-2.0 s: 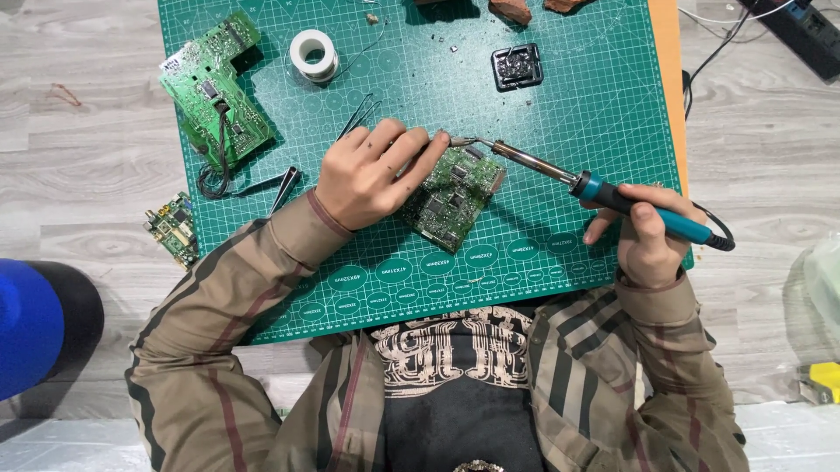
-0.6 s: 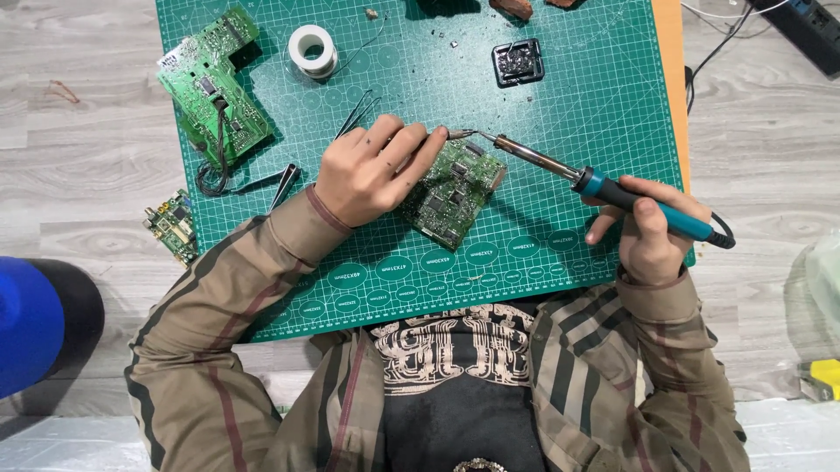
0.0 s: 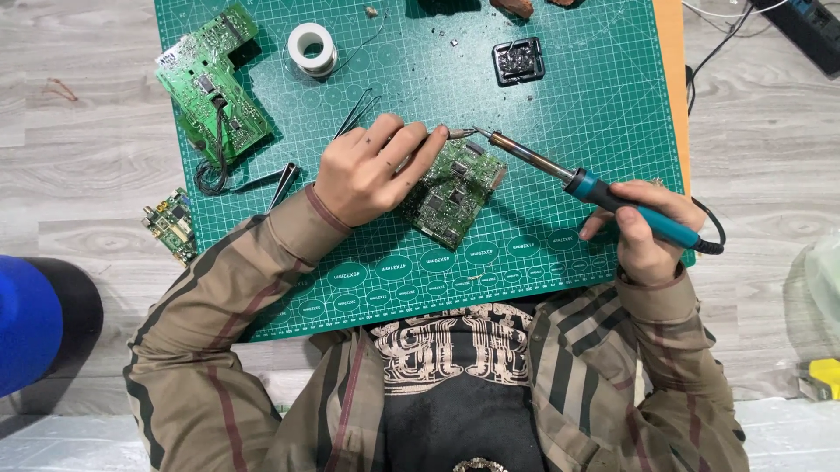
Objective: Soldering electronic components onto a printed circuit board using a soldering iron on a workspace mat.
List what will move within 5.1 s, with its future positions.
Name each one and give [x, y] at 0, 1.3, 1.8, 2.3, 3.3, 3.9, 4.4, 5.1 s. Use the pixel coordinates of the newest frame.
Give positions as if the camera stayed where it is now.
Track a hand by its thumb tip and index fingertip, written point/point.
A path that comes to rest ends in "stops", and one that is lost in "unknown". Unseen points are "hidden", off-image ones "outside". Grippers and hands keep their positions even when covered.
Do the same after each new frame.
teal and black soldering iron: [587, 187] [583, 191] [580, 187] [576, 192] stops
slim pointed metal tool: [455, 134] [451, 126] [452, 125] [450, 125] [448, 123] stops
left hand: [419, 134]/[442, 128] [414, 127]/[439, 120] [414, 127]/[440, 121] [411, 126]/[437, 119] [408, 124]/[435, 115] stops
right hand: [622, 215]/[617, 190] [608, 220]/[612, 192] [603, 221]/[609, 194] [595, 225]/[599, 204] [587, 227]/[594, 213] [589, 229]/[590, 220] [586, 227]/[589, 224] [585, 227]/[588, 226]

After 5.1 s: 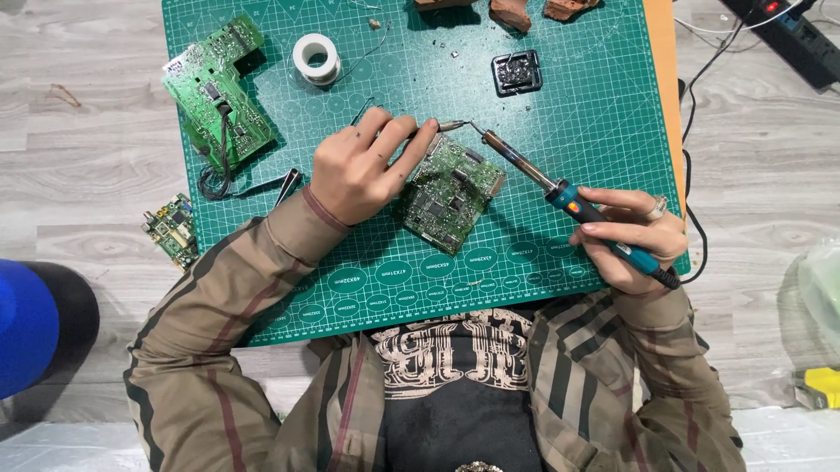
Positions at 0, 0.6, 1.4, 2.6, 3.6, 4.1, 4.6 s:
right hand: [581, 234]/[584, 234] [582, 232]/[587, 231] [591, 229]/[600, 214] [587, 231]/[595, 217] [583, 231]/[587, 228] [583, 230]/[587, 231] [579, 231]/[583, 234]

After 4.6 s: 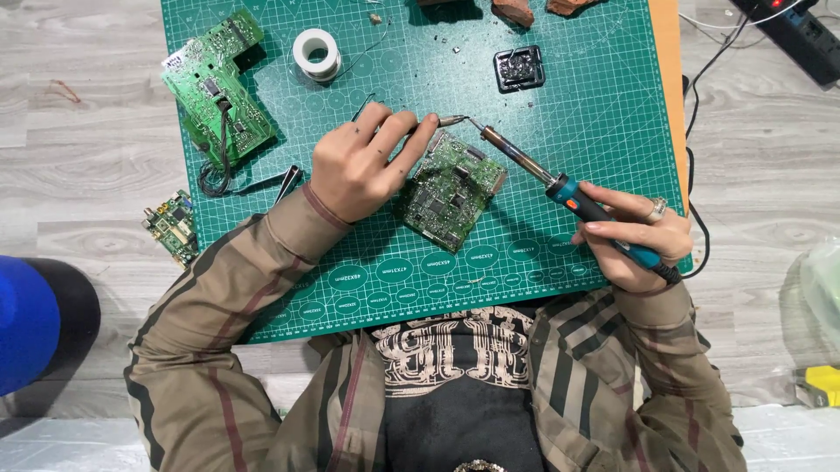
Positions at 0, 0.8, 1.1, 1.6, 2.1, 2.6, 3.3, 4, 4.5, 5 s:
teal and black soldering iron: [566, 191] [564, 191] [565, 193] [603, 178] [565, 203] [554, 207] [558, 208] [566, 200] stops
right hand: [581, 227]/[585, 231] [582, 230]/[585, 234] [586, 233]/[585, 235] [595, 237]/[619, 240] [567, 238]/[580, 249] [564, 237]/[564, 251] [566, 241]/[569, 252] [577, 229]/[585, 228] [576, 228]/[582, 230] [578, 231]/[589, 235]

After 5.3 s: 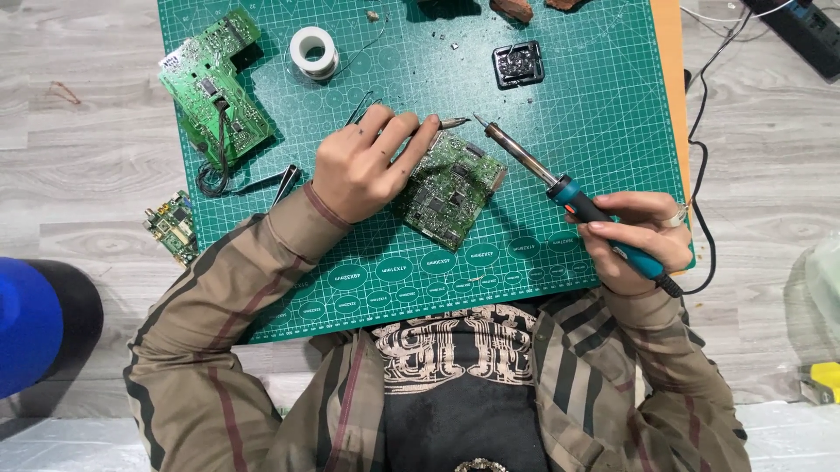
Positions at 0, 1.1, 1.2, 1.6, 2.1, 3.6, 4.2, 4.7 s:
teal and black soldering iron: [567, 195] [597, 184] [600, 180] [588, 189] stops
right hand: [580, 224]/[593, 229] [635, 205]/[640, 201] [644, 207]/[644, 198] [627, 222]/[630, 210] [626, 224]/[627, 215] [617, 218]/[619, 211] [622, 216]/[624, 210] [627, 216]/[628, 209]

